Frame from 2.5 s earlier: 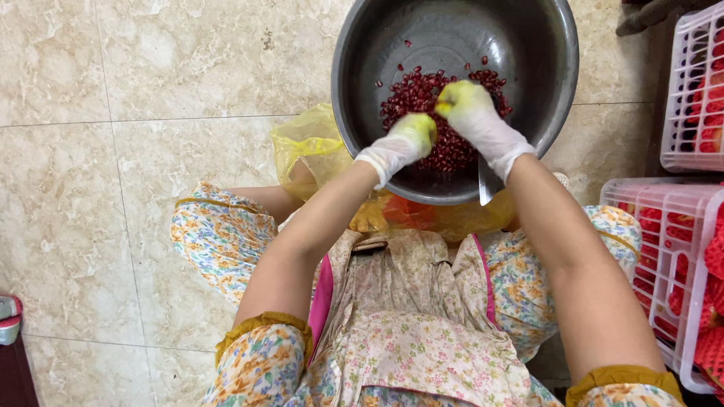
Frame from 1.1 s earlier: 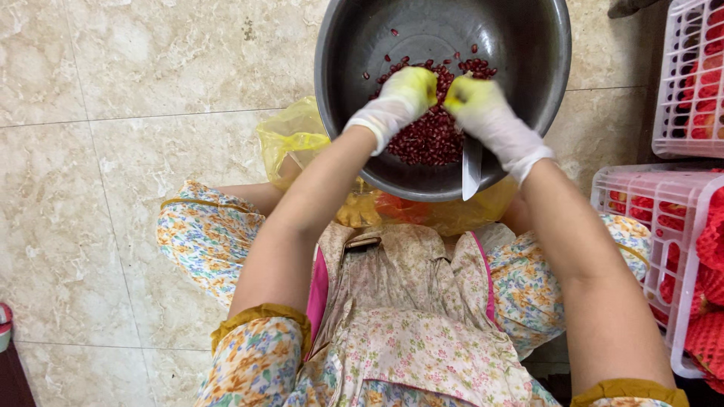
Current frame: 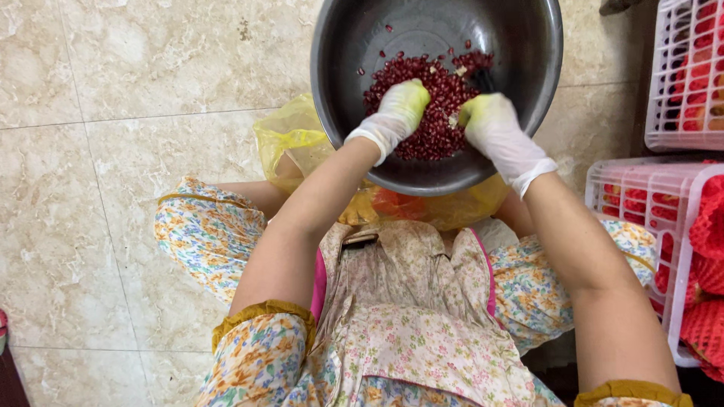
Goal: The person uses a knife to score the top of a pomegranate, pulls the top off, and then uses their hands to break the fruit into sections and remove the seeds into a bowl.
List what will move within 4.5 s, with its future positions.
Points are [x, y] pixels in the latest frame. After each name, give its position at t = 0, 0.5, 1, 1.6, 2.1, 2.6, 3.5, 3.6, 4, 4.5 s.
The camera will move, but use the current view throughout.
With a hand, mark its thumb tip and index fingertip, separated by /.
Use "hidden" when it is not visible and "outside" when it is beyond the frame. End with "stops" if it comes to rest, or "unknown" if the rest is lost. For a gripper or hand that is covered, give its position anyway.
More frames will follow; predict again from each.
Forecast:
pale pomegranate membrane piece: hidden [420, 96] [428, 99] [403, 133] hidden hidden hidden hidden hidden hidden
left hand: [412, 105]/[420, 102] [417, 104]/[415, 101] [433, 103]/[431, 102] [412, 150]/[409, 129] [350, 170]/[355, 167] [349, 159]/[335, 146] [350, 195]/[366, 162] [355, 194]/[370, 165] [365, 192]/[363, 188] [374, 175]/[373, 177]
right hand: [465, 124]/[460, 124] [453, 108]/[456, 107] [437, 108]/[436, 102] [416, 180]/[398, 126] [380, 209]/[360, 178] [417, 124]/[414, 118] [445, 109]/[444, 107] [445, 114]/[444, 112] [426, 146]/[427, 144] [373, 195]/[377, 185]

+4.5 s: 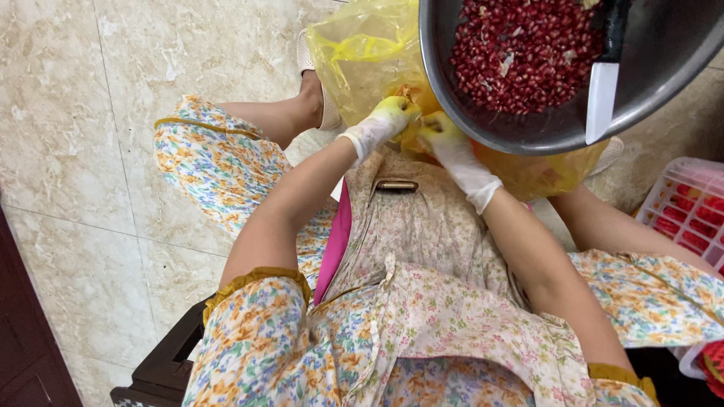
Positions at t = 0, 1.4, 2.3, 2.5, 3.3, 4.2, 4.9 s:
small pomegranate piece with seeds: hidden hidden [549, 15] [549, 20] [563, 26] hidden hidden
left hand: [418, 111]/[413, 113] [492, 154]/[495, 143] [539, 10]/[530, 12] [556, 5]/[542, 15] [505, 41]/[524, 22] outside outside
right hand: [418, 134]/[423, 124] [588, 44]/[592, 45] [569, 33]/[571, 11] [560, 10]/[559, 5] [576, 22]/[567, 20] [587, 9]/[590, 8] outside

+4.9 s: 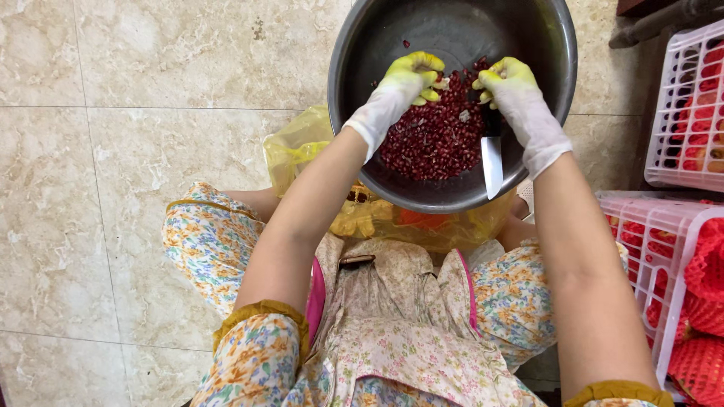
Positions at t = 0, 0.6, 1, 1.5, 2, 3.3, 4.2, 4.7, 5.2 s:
left hand: [434, 75]/[439, 71] [439, 76]/[437, 75] [441, 130]/[451, 120] [405, 89]/[421, 71] [421, 110]/[423, 108] [367, 180]/[365, 176] [271, 79]/[269, 73] outside outside
right hand: [479, 80]/[485, 77] [442, 86]/[445, 83] [468, 107]/[464, 105] [473, 91]/[474, 85] [455, 112]/[451, 108] [423, 204]/[435, 200] [361, 127]/[352, 111] outside outside

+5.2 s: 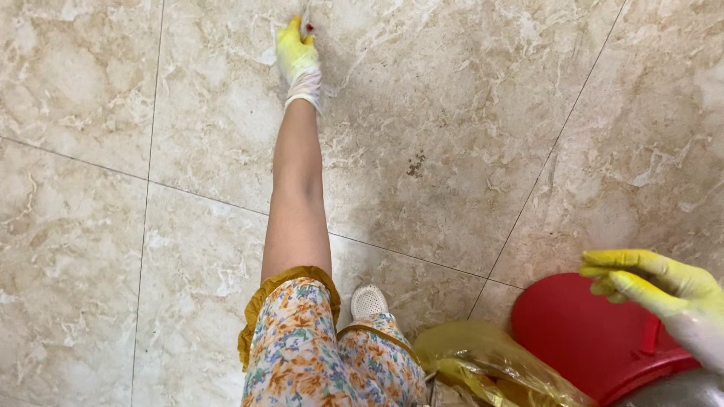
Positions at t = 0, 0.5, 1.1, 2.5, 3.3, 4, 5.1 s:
empty red foam net: outside outside outside outside outside outside [441, 354]
single red pomegranate seed: [309, 27] [315, 65] outside hidden hidden hidden hidden
left hand: [311, 36]/[297, 15] [325, 62]/[322, 61] outside outside outside outside [455, 340]/[450, 331]
right hand: [616, 273]/[595, 262] [648, 298]/[625, 278] outside outside outside outside outside/[506, 399]

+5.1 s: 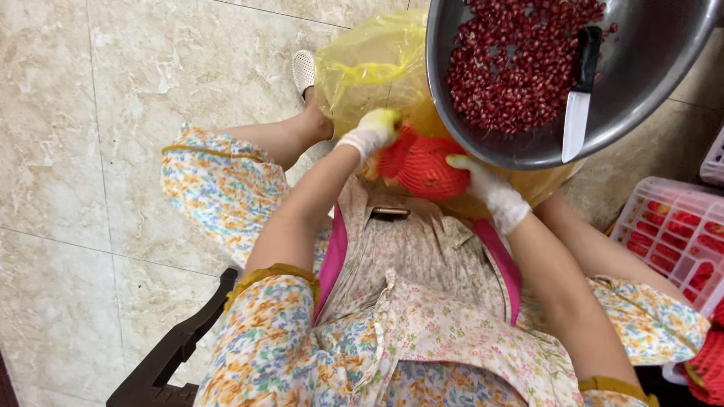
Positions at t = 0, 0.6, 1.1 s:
pomegranate in red foam net: [436, 167] [482, 219] [438, 161]
empty red foam net: [393, 153] [364, 173] [381, 121]
yellow plastic bag: [379, 90] [392, 128] [400, 117]
left hand: [401, 128]/[397, 125] [373, 167]/[372, 160] [408, 184]/[406, 173]
right hand: [450, 158]/[443, 145] [490, 197]/[480, 199] [465, 146]/[452, 143]

